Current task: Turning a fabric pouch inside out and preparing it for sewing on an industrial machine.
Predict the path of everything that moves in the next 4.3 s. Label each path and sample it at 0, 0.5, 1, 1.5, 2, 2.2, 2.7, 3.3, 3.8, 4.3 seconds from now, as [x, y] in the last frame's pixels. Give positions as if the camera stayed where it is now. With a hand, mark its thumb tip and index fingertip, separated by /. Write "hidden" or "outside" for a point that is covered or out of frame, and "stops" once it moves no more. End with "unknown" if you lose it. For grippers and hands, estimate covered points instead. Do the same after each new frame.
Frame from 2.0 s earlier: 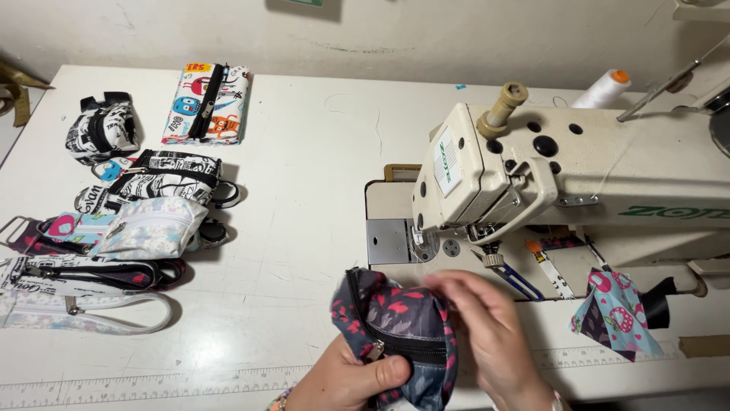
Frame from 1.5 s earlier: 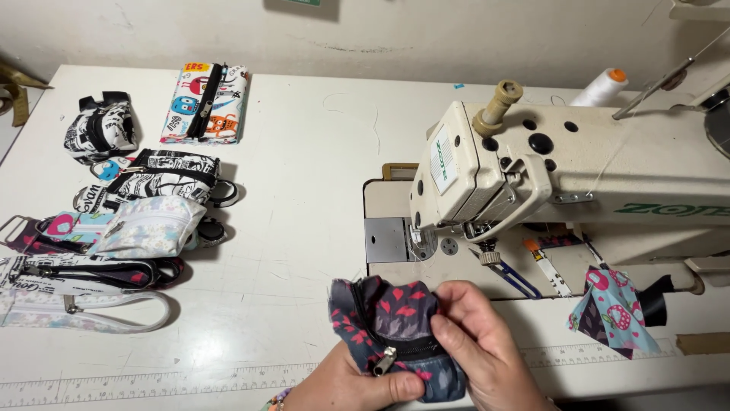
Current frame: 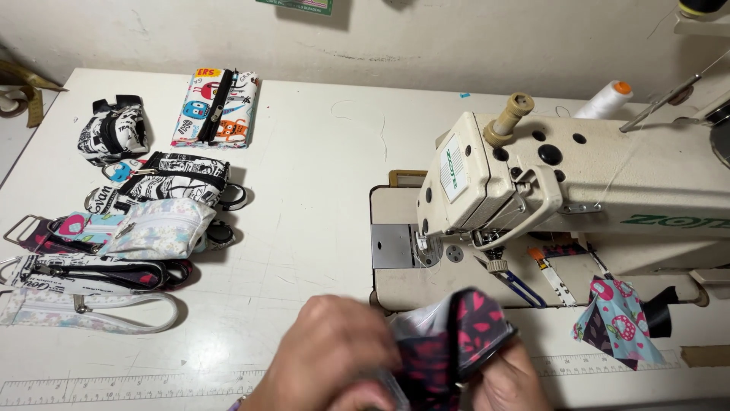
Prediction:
dark zippered pouch with pink leaf print: [443, 348] [416, 390] [437, 385] [415, 368] [420, 371] [418, 376] [435, 349] [421, 364] [438, 363] [454, 341]
left hand: outside/[394, 362] [397, 367]/[397, 365] [403, 403]/[407, 389] [371, 363]/[366, 370] [396, 402]/[383, 392] [396, 395]/[398, 389] [394, 363]/[388, 322] [395, 340]/[404, 332] [422, 337]/[432, 331] [421, 398]/[410, 317]
right hand: [460, 340]/[464, 303] [462, 385]/[449, 362] [459, 385]/[469, 346] [451, 385]/[459, 339] [443, 396]/[455, 333] [439, 375]/[435, 351] [482, 324]/[480, 314] [496, 402]/[479, 374] [422, 372]/[457, 351] [458, 366]/[509, 331]

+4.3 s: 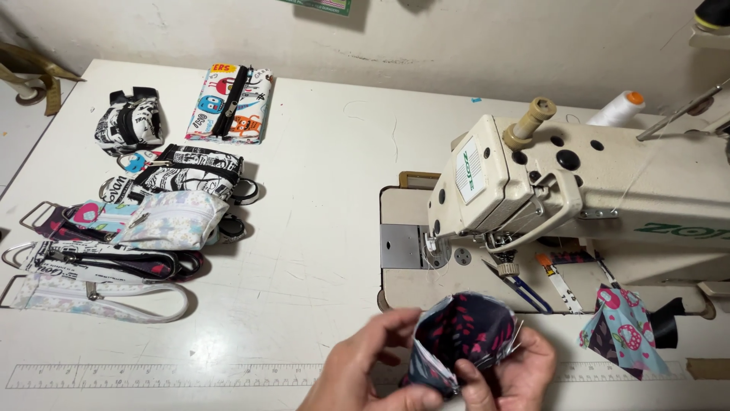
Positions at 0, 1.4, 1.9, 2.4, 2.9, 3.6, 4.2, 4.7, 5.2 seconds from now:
dark zippered pouch with pink leaf print: [462, 340] [452, 329] [450, 343] [457, 352] [449, 351] [466, 359] [455, 352] [461, 339] [449, 346]
left hand: [432, 393]/[420, 314] [422, 343]/[411, 286] [444, 366]/[427, 276] [427, 375]/[440, 303] [419, 333]/[413, 340] [433, 361]/[415, 360] [430, 355]/[418, 348] [442, 368]/[444, 318] [437, 374]/[418, 299]
right hand: [465, 365]/[516, 333] [509, 319]/[485, 309] unknown

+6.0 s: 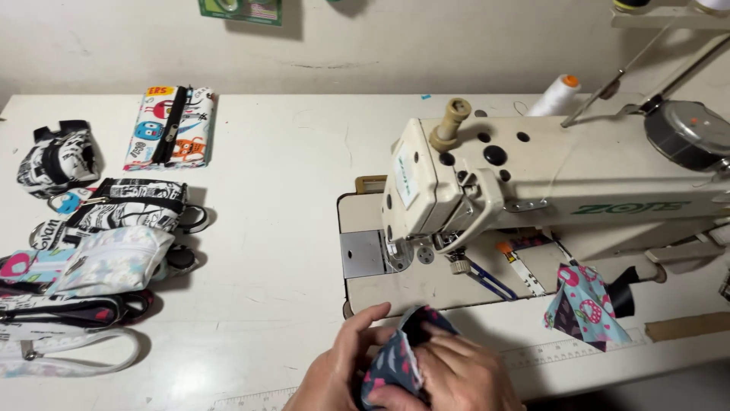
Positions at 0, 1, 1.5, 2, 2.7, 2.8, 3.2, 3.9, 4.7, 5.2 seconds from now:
dark zippered pouch with pink leaf print: [404, 356] [388, 344] [375, 338] [360, 340] [360, 334] [365, 337] [381, 348] [373, 331] [377, 352] [373, 370]
narrow dark and pink fabric strip: [529, 242] [523, 239] hidden hidden [432, 298] stops
left hand: [398, 390]/[386, 301] [389, 384]/[357, 310] [376, 380]/[342, 299] [372, 386]/[347, 304] [371, 366]/[357, 337] [367, 347]/[361, 342] [390, 346]/[375, 342] [391, 353]/[372, 351] [329, 354]/[338, 325] [363, 335]/[363, 331]
right hand: [374, 394]/[402, 358] [540, 247]/[532, 228] [543, 259]/[543, 253] [449, 349]/[442, 303] [386, 373]/[401, 321] [387, 374]/[403, 321] [397, 370]/[409, 308] [396, 352]/[394, 300] [414, 377]/[400, 340] [415, 408]/[408, 351]

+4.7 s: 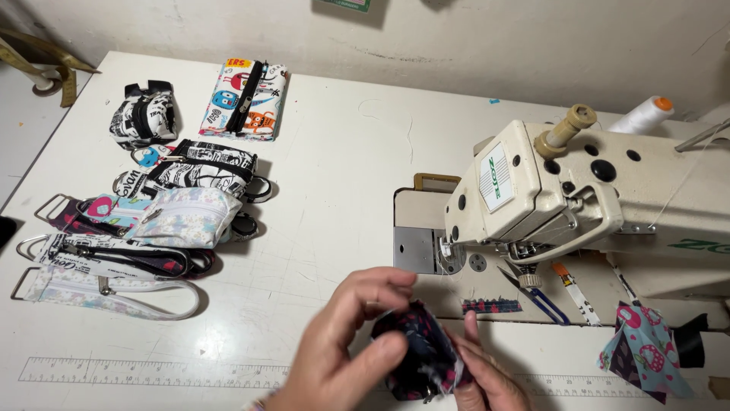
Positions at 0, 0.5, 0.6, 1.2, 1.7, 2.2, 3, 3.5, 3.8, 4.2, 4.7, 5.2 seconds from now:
dark zippered pouch with pink leaf print: [420, 352] [422, 369] [423, 371] [439, 368] [433, 372] [445, 376] [440, 375] [432, 390] [433, 393] [418, 375] [421, 366] [430, 377]
left hand: [397, 345]/[406, 318] [423, 333]/[423, 328] [424, 333]/[424, 327] [426, 345]/[419, 345] [411, 340]/[414, 335] [426, 366]/[429, 361] [419, 381]/[413, 397] [429, 381]/[421, 387] [431, 384]/[417, 402] [412, 341]/[400, 362] [399, 324]/[386, 347] [426, 353]/[407, 362]
right hand: [455, 384]/[445, 345] outside/[456, 357] [449, 403]/[450, 353] [433, 375]/[449, 364] outside/[451, 387] [456, 401]/[463, 379] [424, 383]/outside [424, 398]/[452, 396] [416, 410]/[457, 409] [423, 404]/[446, 354] [425, 396]/[454, 352] [437, 377]/[457, 390]

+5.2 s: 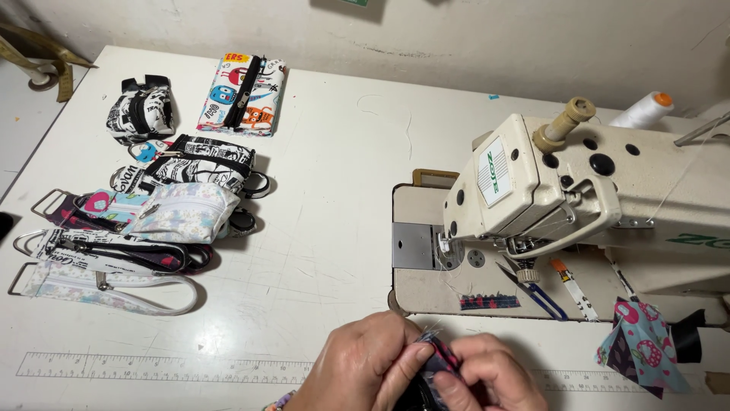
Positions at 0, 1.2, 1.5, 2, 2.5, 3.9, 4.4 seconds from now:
dark zippered pouch with pink leaf print: [429, 370] [427, 369] [419, 364] [422, 358] [414, 363] [415, 376] [441, 354]
left hand: [425, 346]/[407, 356] [423, 344]/[420, 335] [416, 333]/[410, 333] [417, 329]/[413, 327] [423, 336]/[426, 330] [434, 358]/[442, 356] [384, 297]/[425, 279]
right hand: [436, 370]/[456, 383] [449, 344]/[460, 345] [556, 259]/[563, 280] [503, 304]/[521, 309] [434, 362]/[437, 360] [434, 398]/[444, 386] [475, 363]/[479, 355]

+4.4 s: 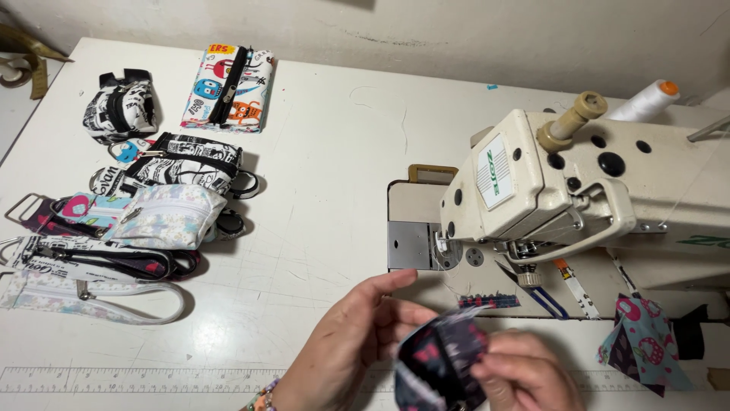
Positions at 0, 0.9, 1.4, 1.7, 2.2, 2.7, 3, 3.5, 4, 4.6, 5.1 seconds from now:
dark zippered pouch with pink leaf print: [440, 361] [419, 344] [423, 348] [433, 362] [431, 365] [432, 392] [450, 385] [446, 373] [445, 378] [452, 391] [447, 390]
left hand: [380, 306]/[423, 284] [405, 329]/[404, 331] [442, 400]/[439, 319] [442, 402]/[442, 326] [427, 381]/[415, 335] outside/[430, 358] outside/[431, 352] outside/[453, 374] [457, 407]/[448, 374] [441, 408]/[456, 382] [452, 410]/[456, 393]
right hand: [477, 370]/[480, 361] [401, 397]/[425, 375] [434, 379]/[446, 373] [454, 360]/[475, 355] [464, 391]/[452, 388] [487, 398]/[481, 352] [470, 376]/[459, 366] [481, 370]/[467, 359] [475, 383]/[461, 364] [481, 373]/[457, 363] [471, 380]/[453, 366]

